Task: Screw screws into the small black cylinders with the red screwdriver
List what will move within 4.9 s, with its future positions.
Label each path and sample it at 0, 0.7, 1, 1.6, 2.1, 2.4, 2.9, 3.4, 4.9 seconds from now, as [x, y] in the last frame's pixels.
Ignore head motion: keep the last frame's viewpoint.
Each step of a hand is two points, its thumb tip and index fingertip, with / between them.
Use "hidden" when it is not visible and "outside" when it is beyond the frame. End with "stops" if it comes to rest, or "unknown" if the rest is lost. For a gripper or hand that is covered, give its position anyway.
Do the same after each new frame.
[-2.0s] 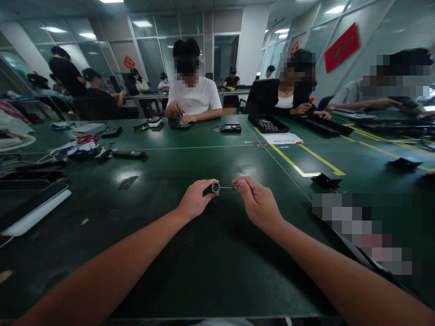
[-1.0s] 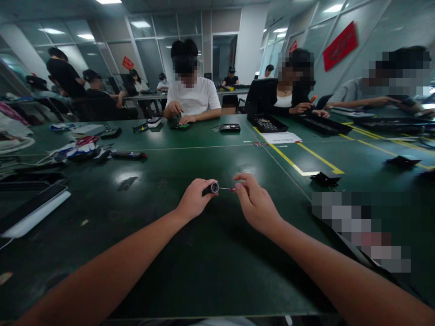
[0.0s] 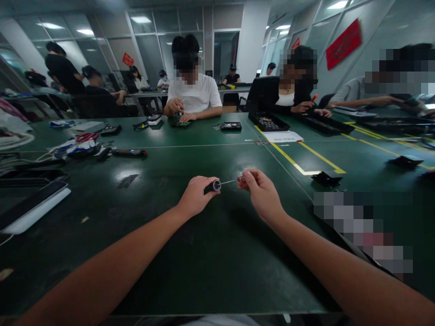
small red screwdriver: [239, 180] [234, 182] [236, 184] [234, 187] [234, 187] [237, 180] [239, 180] [234, 183] [236, 180]
right hand: [244, 172]/[242, 176] [242, 181]/[236, 178] [243, 177]/[234, 178] [238, 182]/[231, 181] [239, 183]/[237, 183] [242, 175]/[241, 178] [246, 171]/[243, 176] [239, 182]/[234, 180] [244, 174]/[241, 175]

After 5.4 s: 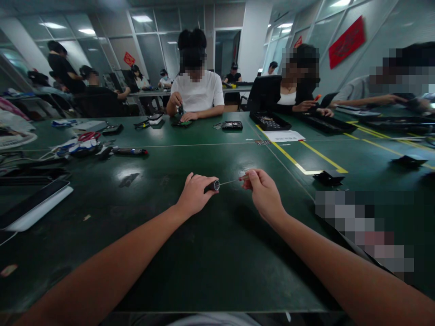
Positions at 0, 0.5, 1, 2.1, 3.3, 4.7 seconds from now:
small black cylinder with silver end: [213, 187] [213, 185] [211, 184] [209, 181] [171, 188] hidden
small red screwdriver: [241, 178] [234, 183] [232, 183] [242, 177] [238, 178] [237, 181]
left hand: [216, 190]/[219, 181] [216, 189]/[218, 179] [215, 188]/[217, 178] [214, 186]/[214, 177] [178, 181]/[181, 186] unknown
right hand: [248, 169]/[244, 175] [235, 181]/[235, 180] [235, 182]/[232, 182] [244, 175]/[241, 174] [241, 177]/[238, 177] [238, 177]/[236, 179]

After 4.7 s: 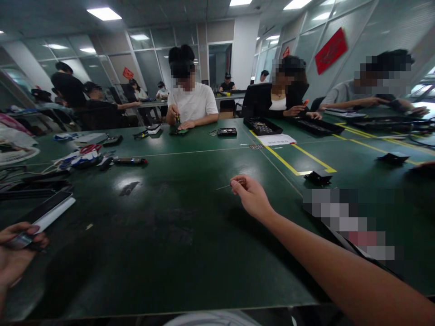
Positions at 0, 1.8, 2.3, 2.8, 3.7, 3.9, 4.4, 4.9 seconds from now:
small black cylinder with silver end: hidden hidden hidden [55, 222] [213, 183] [213, 183] stops
small red screwdriver: [231, 185] [231, 186] [231, 186] [231, 185] [239, 185] [239, 185] [239, 180] [236, 179]
right hand: [232, 181]/[230, 183] [232, 181]/[230, 184] [232, 181]/[230, 184] [232, 179]/[231, 183] [237, 170]/[241, 181] [231, 169]/[237, 177] [239, 166]/[240, 174] [238, 171]/[240, 175]

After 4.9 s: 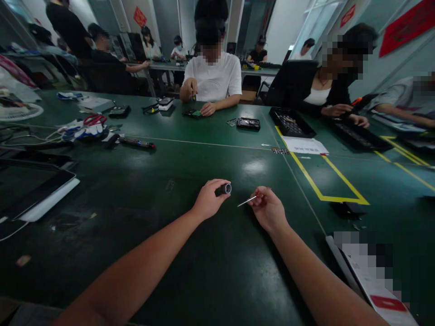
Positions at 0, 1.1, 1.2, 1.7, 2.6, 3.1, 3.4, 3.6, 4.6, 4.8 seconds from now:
small black cylinder with silver end: [224, 189] [217, 196] stops
small red screwdriver: [255, 197] [250, 198] [247, 197] [248, 197] [244, 201] [242, 201] [242, 203] [241, 202] [242, 203] [244, 205]
left hand: [228, 195]/[232, 184] [220, 202]/[225, 190] stops
right hand: [258, 189]/[260, 194] [258, 192]/[256, 194] [256, 192]/[253, 192] [253, 194]/[251, 193] [251, 197]/[245, 194] [245, 200]/[240, 191] [248, 197]/[240, 189] [245, 200]/[240, 190] [245, 201]/[246, 196] [253, 197]/[242, 200]

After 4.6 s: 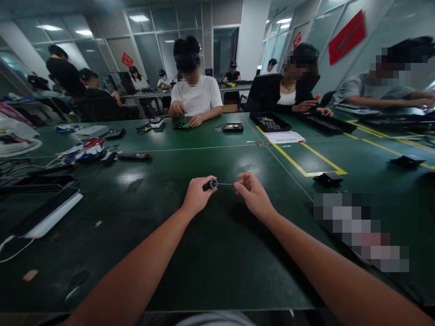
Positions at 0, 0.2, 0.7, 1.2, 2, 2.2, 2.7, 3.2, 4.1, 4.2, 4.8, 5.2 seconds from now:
right hand: [236, 181]/[237, 179] [241, 177]/[235, 184] [240, 177]/[235, 185] [239, 180]/[236, 187] [245, 174]/[244, 179] [243, 175]/[241, 179] [242, 179]/[232, 183] [241, 180]/[232, 184] [245, 173]/[243, 181] [246, 171]/[244, 182] [244, 175]/[242, 178] [243, 178]/[236, 183]

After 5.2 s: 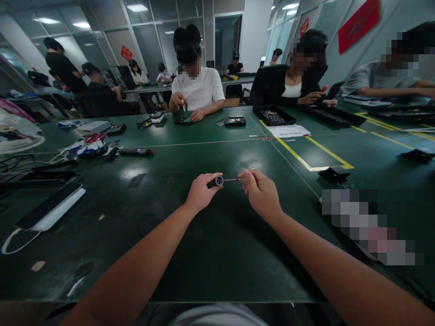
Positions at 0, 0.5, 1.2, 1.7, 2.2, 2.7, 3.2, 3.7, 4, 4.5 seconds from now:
right hand: [245, 172]/[238, 178] [242, 175]/[235, 174] [247, 168]/[245, 176] [246, 169]/[245, 175] [244, 173]/[238, 176] [244, 175]/[240, 173] [242, 173]/[242, 175] [247, 168]/[246, 174] [242, 173]/[242, 176] [241, 175]/[239, 179]

